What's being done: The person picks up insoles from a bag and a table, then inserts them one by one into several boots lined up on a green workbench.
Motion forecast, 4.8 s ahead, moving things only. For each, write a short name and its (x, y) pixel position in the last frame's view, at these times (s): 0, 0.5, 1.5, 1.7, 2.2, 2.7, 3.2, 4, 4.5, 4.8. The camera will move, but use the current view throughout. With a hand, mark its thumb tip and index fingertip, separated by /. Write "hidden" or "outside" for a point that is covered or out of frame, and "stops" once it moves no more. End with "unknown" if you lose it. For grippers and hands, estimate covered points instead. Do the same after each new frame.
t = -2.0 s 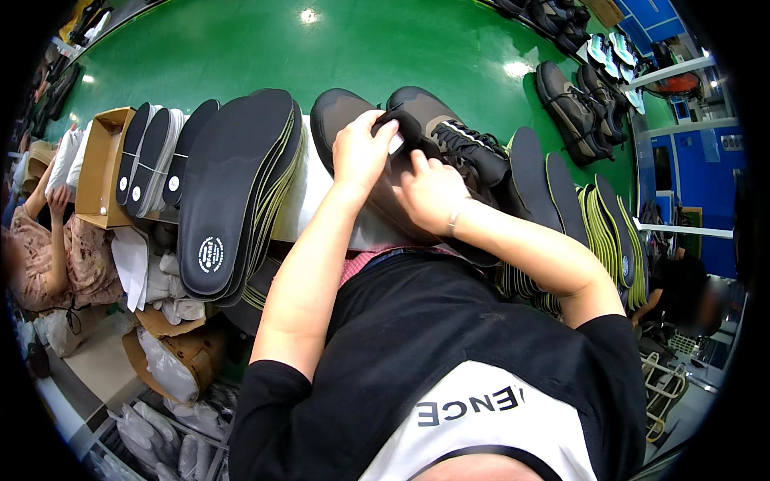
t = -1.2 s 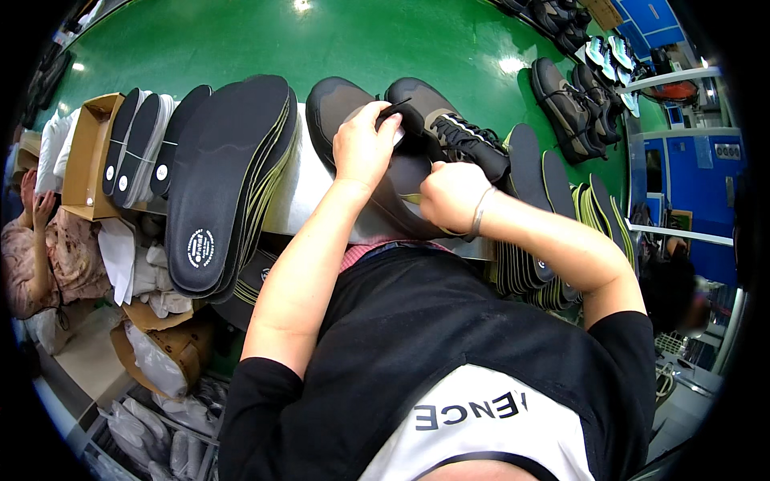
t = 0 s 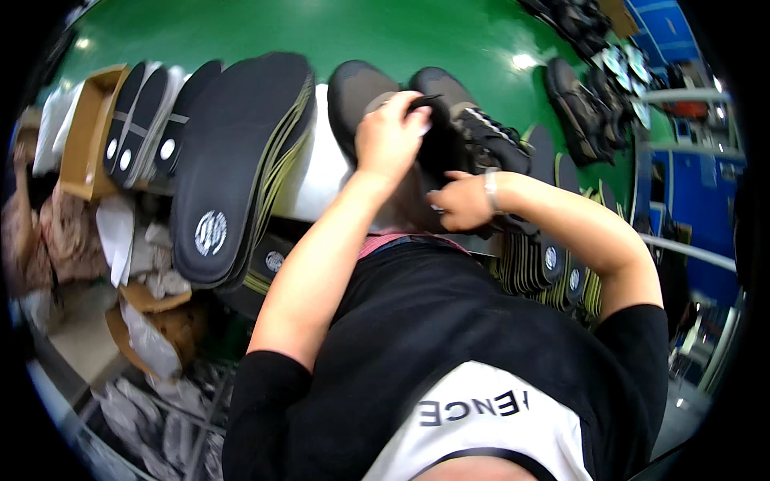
brown and black boot: (391, 144) (425, 144) (418, 148) (432, 125) stops
black insole with yellow-green underside: (431, 186) hidden hidden (449, 189) stops
black insole with yellow-green underside: hidden (247, 302) (165, 340) (118, 378) (482, 112) (532, 164) (531, 165) (538, 170) (540, 147) (593, 195)
left hand: (428, 109)/(421, 99) (377, 262)/(365, 249) (182, 377)/(174, 374) (176, 401)/(164, 404) (458, 211)/(428, 152) (525, 166)/(519, 126) (512, 136)/(527, 143) (525, 138)/(532, 138) (570, 139)/(550, 121) (497, 204)/(505, 162)
right hand: (455, 226)/(450, 208) (477, 231)/(471, 202) (454, 221)/(470, 199) (439, 211)/(436, 185) (537, 208)/(498, 158) (536, 230)/(571, 184) (515, 226)/(550, 188) (518, 232)/(552, 195) (544, 200)/(544, 184) (607, 213)/(582, 201)

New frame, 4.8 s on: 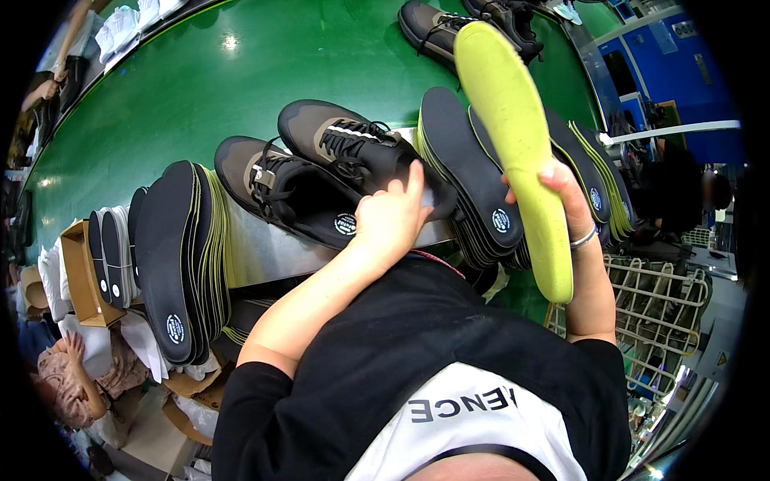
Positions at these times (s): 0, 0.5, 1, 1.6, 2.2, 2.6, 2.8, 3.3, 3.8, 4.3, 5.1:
brown and black boot: (361, 154) (370, 163) (365, 157) (364, 159) (370, 160) (374, 166) (373, 167) (374, 166) (369, 160) (361, 151) (354, 164)
black insole with yellow-green underside: (523, 150) (503, 196) (491, 226) (433, 195) (424, 189) (435, 208) (434, 210) (415, 194) (414, 192) (408, 193) (397, 194)
left hand: (424, 208)/(411, 162) (374, 136)/(381, 126) (377, 127)/(367, 116) (379, 130)/(371, 127) (381, 130)/(374, 125) (383, 133)/(375, 127) (384, 134)/(377, 126) (380, 132)/(373, 125) (377, 128)/(370, 122) (385, 143)/(378, 135) (362, 203)/(312, 174)
right hand: (541, 171)/(511, 164) (523, 210)/(515, 220) (476, 217)/(483, 223) (473, 245)/(481, 209) (418, 198)/(419, 189) (428, 211)/(427, 196) (426, 207)/(425, 194) (442, 222)/(441, 213) (411, 196)/(394, 187) (371, 171)/(369, 168) (410, 170)/(411, 161)

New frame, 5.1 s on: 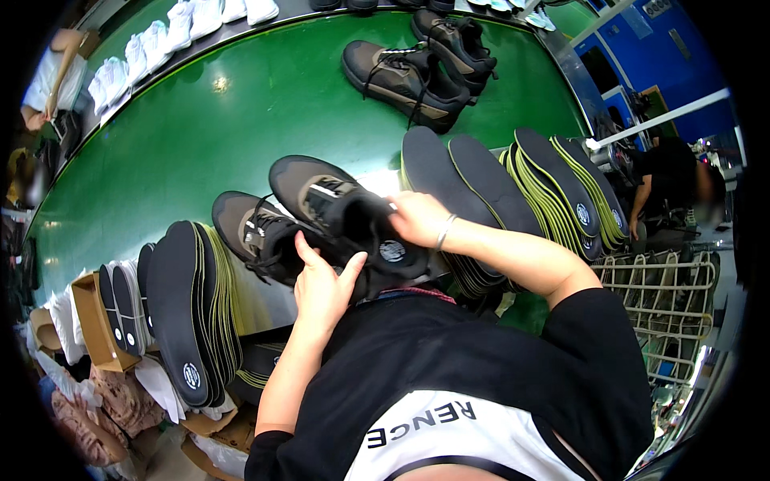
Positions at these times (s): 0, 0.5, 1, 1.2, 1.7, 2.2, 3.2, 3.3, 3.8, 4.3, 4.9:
brown and black boot: (271, 240) (196, 153) (136, 160) stops
brown and black boot: (343, 214) (252, 167) (183, 151) stops
brown and black boot: (403, 84) (403, 84) (403, 84) (407, 68) (398, 54) (271, 200) (343, 192) (343, 192) (343, 192) (253, 293) (278, 281)
brown and black boot: (455, 51) (455, 51) (455, 51) (453, 22) (442, 23) (325, 127) (307, 241) stops
left hand: (350, 255)/(300, 232) (209, 165)/(186, 138) (250, 167)/(232, 150) (324, 236)/(308, 219) (322, 242)/(309, 234) (266, 233)/(243, 228) (431, 169)/(406, 167) (429, 174)/(410, 165) (437, 194)/(407, 179) (287, 281)/(272, 262) (268, 268)/(259, 249)
right hand: (393, 217)/(395, 207) (401, 135)/(393, 125) (443, 81)/(455, 64) (443, 75)/(450, 61) (428, 51)/(430, 46) (317, 197)/(327, 191) (558, 287)/(543, 290) (551, 281)/(529, 280) (545, 286)/(519, 279) (492, 335)/(481, 335) (293, 255)/(278, 232)

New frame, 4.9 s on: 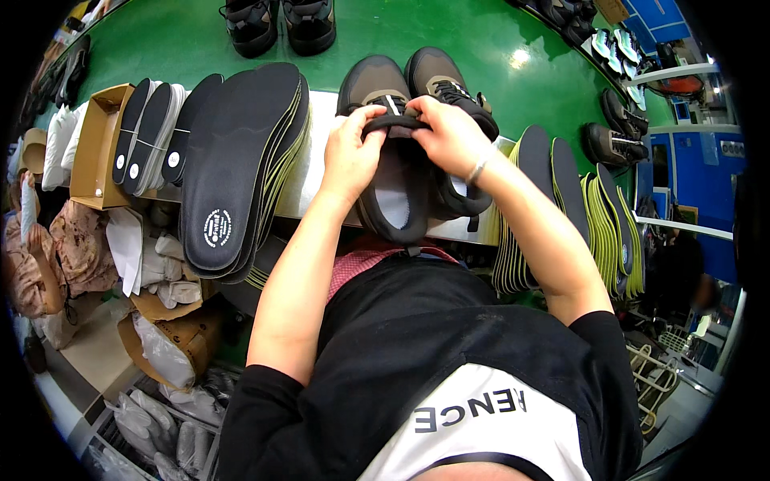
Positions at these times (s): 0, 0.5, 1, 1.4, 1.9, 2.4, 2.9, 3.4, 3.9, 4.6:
brown and black boot: (385, 150) (386, 162) (383, 168) (407, 173) (405, 165) (405, 165) (405, 165) (405, 165) (405, 165) (410, 148)
brown and black boot: (451, 120) (451, 120) (451, 120) (451, 120) (486, 131) (513, 152) (509, 125) stops
black insole with yellow-green underside: hidden hidden hidden (257, 309) (259, 296) (246, 297) (171, 199) (596, 152) (542, 223) (487, 223)
left hand: (381, 134)/(381, 112) (382, 127)/(383, 116) (385, 129)/(387, 118) (427, 155)/(407, 129) (298, 285)/(260, 303) (265, 301)/(242, 317) (271, 269)/(228, 257) (481, 218)/(487, 181) (417, 108)/(398, 76) (436, 111)/(414, 110)
right hand: (418, 134)/(414, 107) (406, 130)/(414, 115) (408, 165)/(410, 137) (504, 81)/(490, 101) (506, 220)/(507, 191) (529, 227)/(534, 204) (483, 253)/(490, 187) (564, 196)/(572, 178) (547, 254)/(551, 244) (446, 181)/(447, 173)

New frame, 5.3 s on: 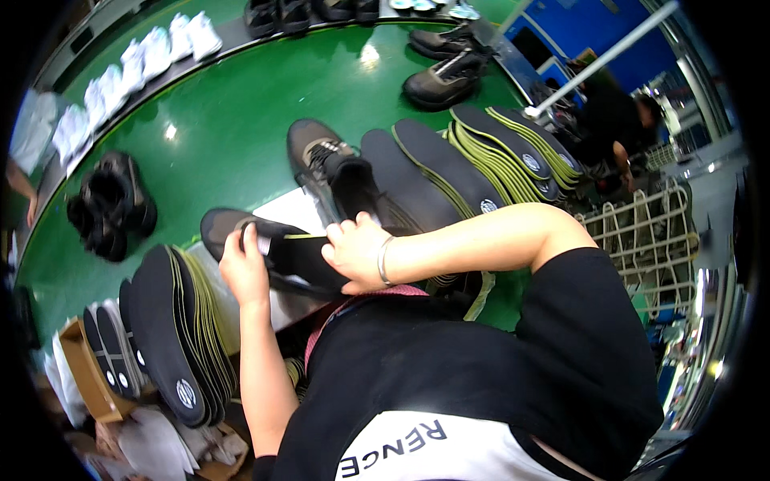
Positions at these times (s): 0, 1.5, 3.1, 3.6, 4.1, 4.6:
brown and black boot: (274, 250) (267, 264) (272, 267) (277, 267) (284, 270) (284, 273)
black insole with yellow-green underside: (310, 256) (291, 273) (310, 281) (318, 266) hidden hidden
left hand: (249, 227)/(243, 231) (251, 226)/(250, 228) (270, 228)/(275, 236) (273, 228)/(276, 234) stops
right hand: (350, 287)/(342, 256) (333, 271)/(338, 261) (338, 276)/(343, 265) (345, 281)/(353, 265) (360, 267)/(361, 261) (384, 297)/(387, 272)

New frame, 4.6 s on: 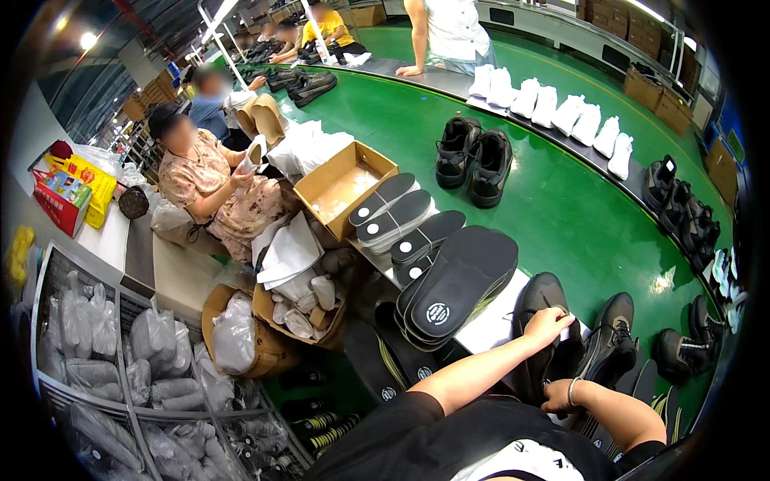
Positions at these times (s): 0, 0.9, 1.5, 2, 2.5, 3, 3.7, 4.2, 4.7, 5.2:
brown and black boot: (544, 337) (536, 325) (538, 335) (539, 317) (538, 317) (539, 319) (527, 287) stops
brown and black boot: (610, 342) (610, 342) (610, 342) (610, 342) (610, 342) (610, 342) (610, 342) (610, 342) (568, 329) (553, 333)
black insole with yellow-green underside: hidden hidden (538, 372) (542, 337) (542, 335) (545, 336) hidden hidden hidden hidden
black insole with yellow-green underside: hidden (380, 361) (380, 361) (380, 361) (374, 367) (363, 355) (584, 291) (634, 331) (593, 409) (563, 374)
left hand: (573, 317)/(563, 320) (548, 337)/(558, 321) (548, 333)/(561, 321) (454, 384)/(451, 376) (429, 386)/(429, 375) (369, 382)/(374, 366) (565, 336)/(556, 302) (611, 326)/(613, 324) (593, 321)/(597, 314) (580, 319)/(578, 313)
right hand: (540, 411)/(553, 405) (530, 358)/(529, 354) (526, 404)/(534, 392) (521, 366)/(532, 362) (521, 366)/(533, 363) (521, 366)/(535, 364) (604, 342)/(593, 313) (624, 354)/(629, 354) (594, 394)/(582, 404) (548, 377)/(567, 364)

